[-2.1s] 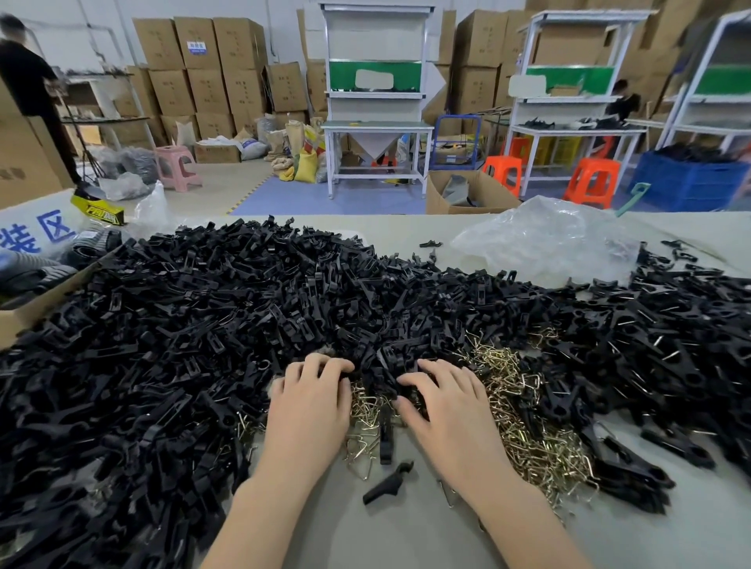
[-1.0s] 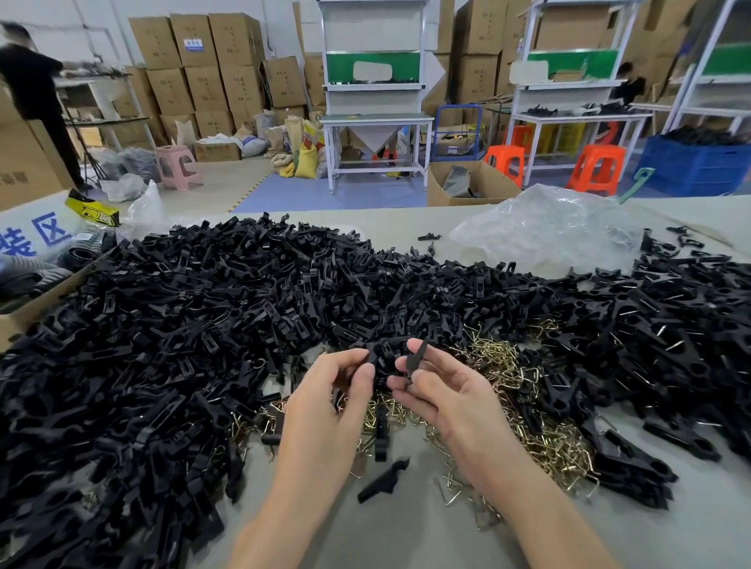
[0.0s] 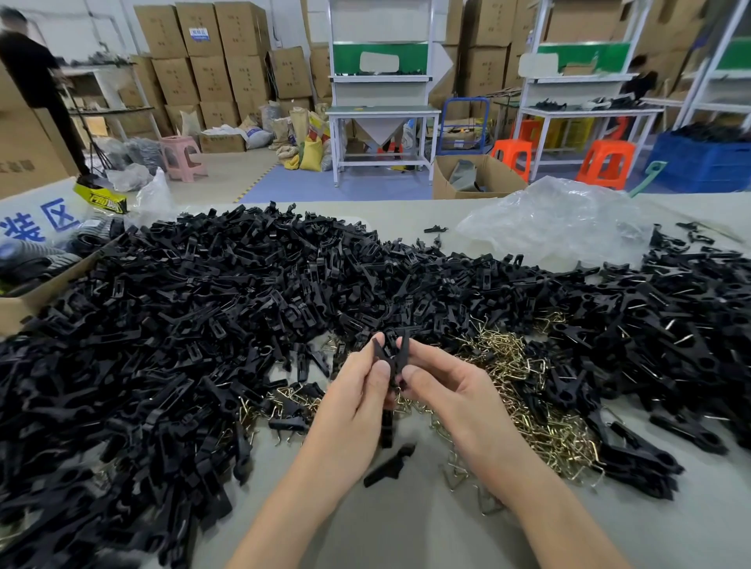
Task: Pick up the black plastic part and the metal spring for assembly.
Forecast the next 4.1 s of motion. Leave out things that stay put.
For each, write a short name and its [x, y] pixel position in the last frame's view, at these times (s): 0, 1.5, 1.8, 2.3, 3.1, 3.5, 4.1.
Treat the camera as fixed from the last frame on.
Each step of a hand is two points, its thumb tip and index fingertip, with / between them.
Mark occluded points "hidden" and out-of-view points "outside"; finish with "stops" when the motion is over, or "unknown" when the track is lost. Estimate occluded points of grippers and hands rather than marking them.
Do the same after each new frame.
black plastic clip part: [402, 355] [434, 342] [431, 345] [420, 349] [406, 362] [394, 376] [384, 410]
brass wire spring: hidden hidden hidden [363, 367] [383, 365] hidden hidden
left hand: [383, 360]/[408, 336] [375, 393]/[371, 370] [376, 386]/[374, 385] [362, 369]/[365, 383] [379, 364]/[380, 391] [397, 370]/[392, 394] [411, 373]/[413, 413]
right hand: [405, 374]/[395, 340] [431, 353]/[439, 328] [425, 355]/[432, 331] [416, 362]/[420, 338] [406, 382]/[406, 336] [402, 390]/[392, 351] [385, 419]/[369, 361]

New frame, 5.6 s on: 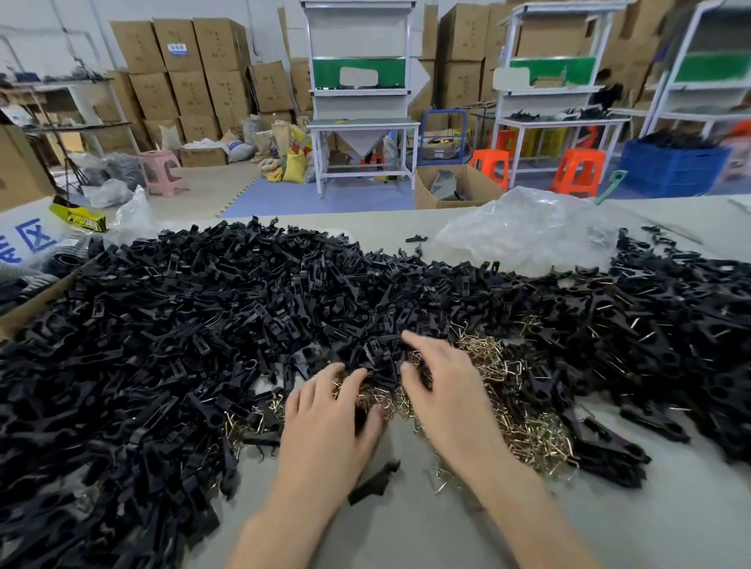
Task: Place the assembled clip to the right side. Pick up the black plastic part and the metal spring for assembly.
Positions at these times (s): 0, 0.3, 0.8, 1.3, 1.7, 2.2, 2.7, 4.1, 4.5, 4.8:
black plastic clip part: hidden hidden [382, 385] [378, 385] [395, 369] [392, 370] [390, 364] [393, 360] stops
black plastic clip half: hidden hidden [343, 376] [352, 358] [367, 360] [369, 350] hidden hidden hidden hidden
left hand: [379, 403]/[363, 370] [364, 393]/[359, 374] [360, 373]/[358, 378] [362, 371]/[366, 334] [377, 375]/[370, 337] [361, 367]/[376, 342] [378, 375]/[384, 356] [401, 384]/[400, 356] [389, 390]/[389, 355] [391, 386]/[388, 355]
right hand: [402, 361]/[401, 327] [387, 400]/[387, 373] [395, 392]/[397, 388] [389, 391]/[385, 384] [388, 373]/[381, 360] [403, 367]/[409, 330] [404, 368]/[407, 333] [410, 363]/[414, 332] [400, 368]/[405, 331] [398, 366]/[405, 332]

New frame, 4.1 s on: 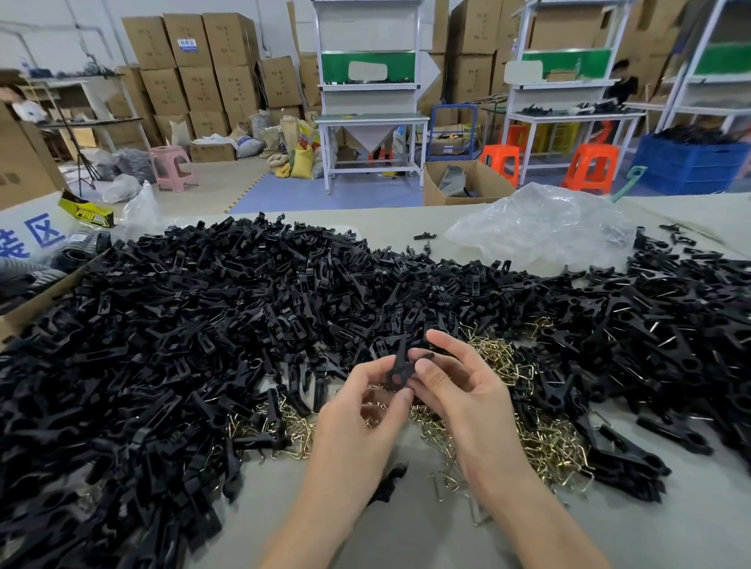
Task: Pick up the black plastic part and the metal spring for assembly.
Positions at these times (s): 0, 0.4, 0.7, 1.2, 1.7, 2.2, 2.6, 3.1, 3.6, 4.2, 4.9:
black plastic clip part: [401, 364] [403, 358] [405, 361] [419, 358] [425, 357] [415, 356] [413, 356] [419, 353] [401, 375] [397, 383] [361, 410]
brass wire spring: hidden hidden hidden hidden [375, 390] [376, 371] [385, 380] [389, 380] [381, 365] [385, 378] hidden
left hand: [409, 388]/[409, 360] [397, 394]/[397, 358] [399, 391]/[396, 358] [398, 381]/[397, 359] [373, 392]/[373, 392] [367, 380]/[378, 366] [377, 379]/[388, 379] [380, 381]/[381, 379] [375, 365]/[384, 379] [388, 382]/[390, 403] [402, 402]/[390, 459]
right hand: [418, 366]/[424, 335] [409, 373]/[414, 334] [406, 370]/[414, 335] [406, 374]/[395, 356] [413, 376]/[410, 345] [402, 383]/[393, 357] [401, 378]/[391, 355] [406, 375]/[396, 352] [400, 392]/[389, 357] [404, 396]/[390, 359] [374, 433]/[355, 383]

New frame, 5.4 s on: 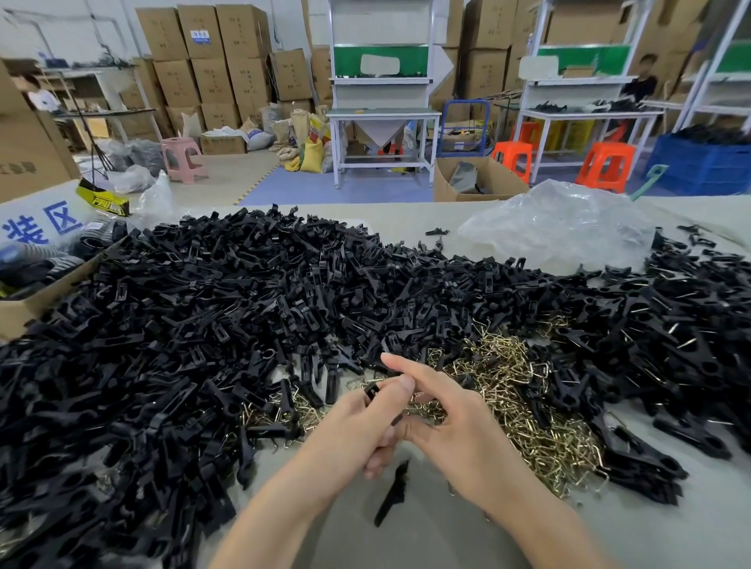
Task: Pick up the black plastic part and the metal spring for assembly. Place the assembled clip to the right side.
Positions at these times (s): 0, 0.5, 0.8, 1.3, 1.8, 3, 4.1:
black plastic clip part: [378, 397] [383, 398] [411, 367] hidden hidden hidden hidden
left hand: [414, 383]/[386, 435] [414, 381]/[387, 440] [398, 367]/[429, 421] [364, 373]/[352, 349] [358, 385]/[355, 361] [336, 359]/[351, 327] [387, 375]/[399, 344]
right hand: [381, 422]/[382, 354] [380, 427]/[379, 359] [401, 396]/[406, 373] [454, 332]/[450, 305] [411, 393]/[405, 386] [451, 391]/[430, 355] [406, 394]/[402, 389]

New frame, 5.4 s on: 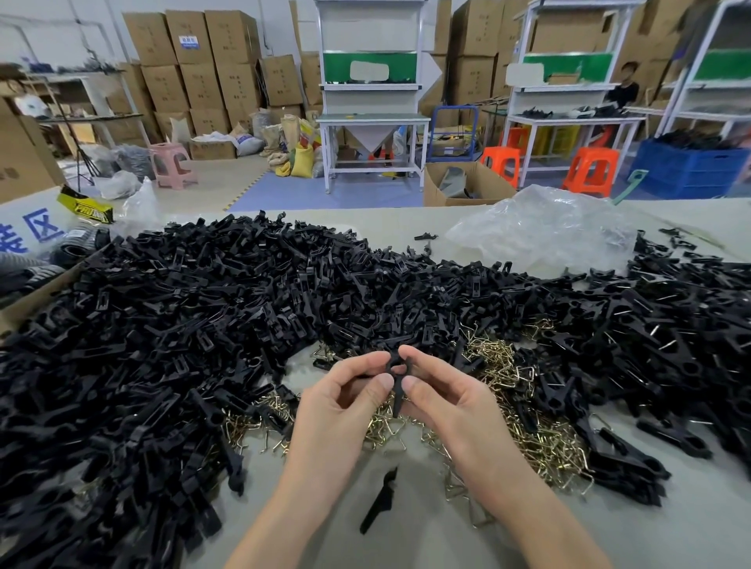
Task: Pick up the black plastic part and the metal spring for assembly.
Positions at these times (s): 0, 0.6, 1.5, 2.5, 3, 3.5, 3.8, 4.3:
black plastic clip part: [398, 378] [404, 374] [413, 365] [406, 373] [393, 380] [386, 423] [377, 426] [373, 420]
left hand: [388, 380]/[392, 358] [352, 375]/[367, 360] [365, 380]/[377, 376] [377, 372]/[385, 398] [409, 378]/[414, 400] [394, 381]/[409, 430] [404, 388]/[404, 457] [407, 398]/[395, 465]
right hand: [401, 383]/[397, 349] [412, 376]/[408, 350] [423, 370]/[421, 343] [411, 379]/[409, 352] [396, 389]/[385, 365] [392, 421]/[372, 394] [393, 420]/[376, 399] [387, 418]/[364, 406]

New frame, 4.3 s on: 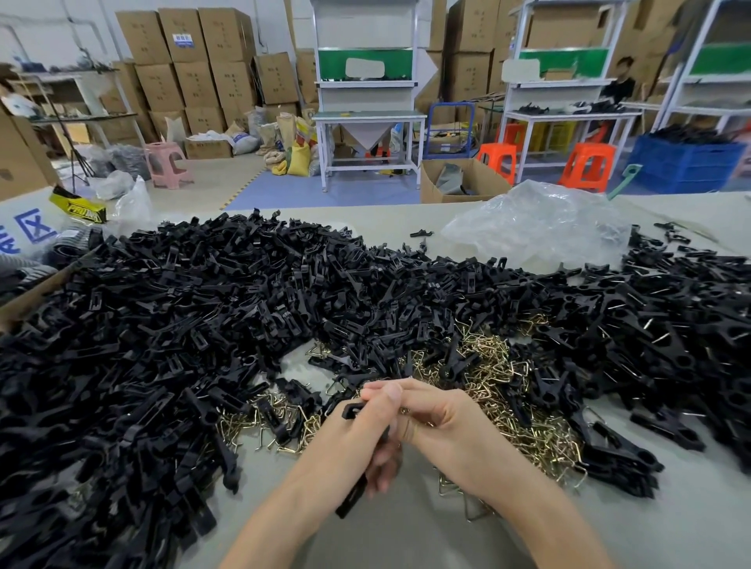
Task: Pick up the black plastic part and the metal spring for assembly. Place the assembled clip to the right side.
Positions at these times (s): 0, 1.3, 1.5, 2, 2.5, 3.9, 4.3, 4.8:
black plastic clip half: hidden hidden hidden hidden [397, 389] [404, 371] [381, 384] [396, 375]
black plastic clip half: hidden hidden hidden hidden hidden [352, 378] [361, 373] [377, 360]
left hand: [400, 394]/[388, 461] [411, 405]/[412, 416] [374, 413]/[360, 382] [375, 403]/[375, 386] [340, 364]/[350, 360] [353, 370]/[362, 340] [357, 368]/[380, 351] [369, 366]/[378, 358]
right hand: [380, 414]/[357, 403] [503, 288]/[501, 272] [407, 373]/[398, 338] [388, 403]/[383, 370] [383, 398]/[382, 377] [384, 383]/[386, 374] [368, 401]/[367, 391] [383, 391]/[385, 376]

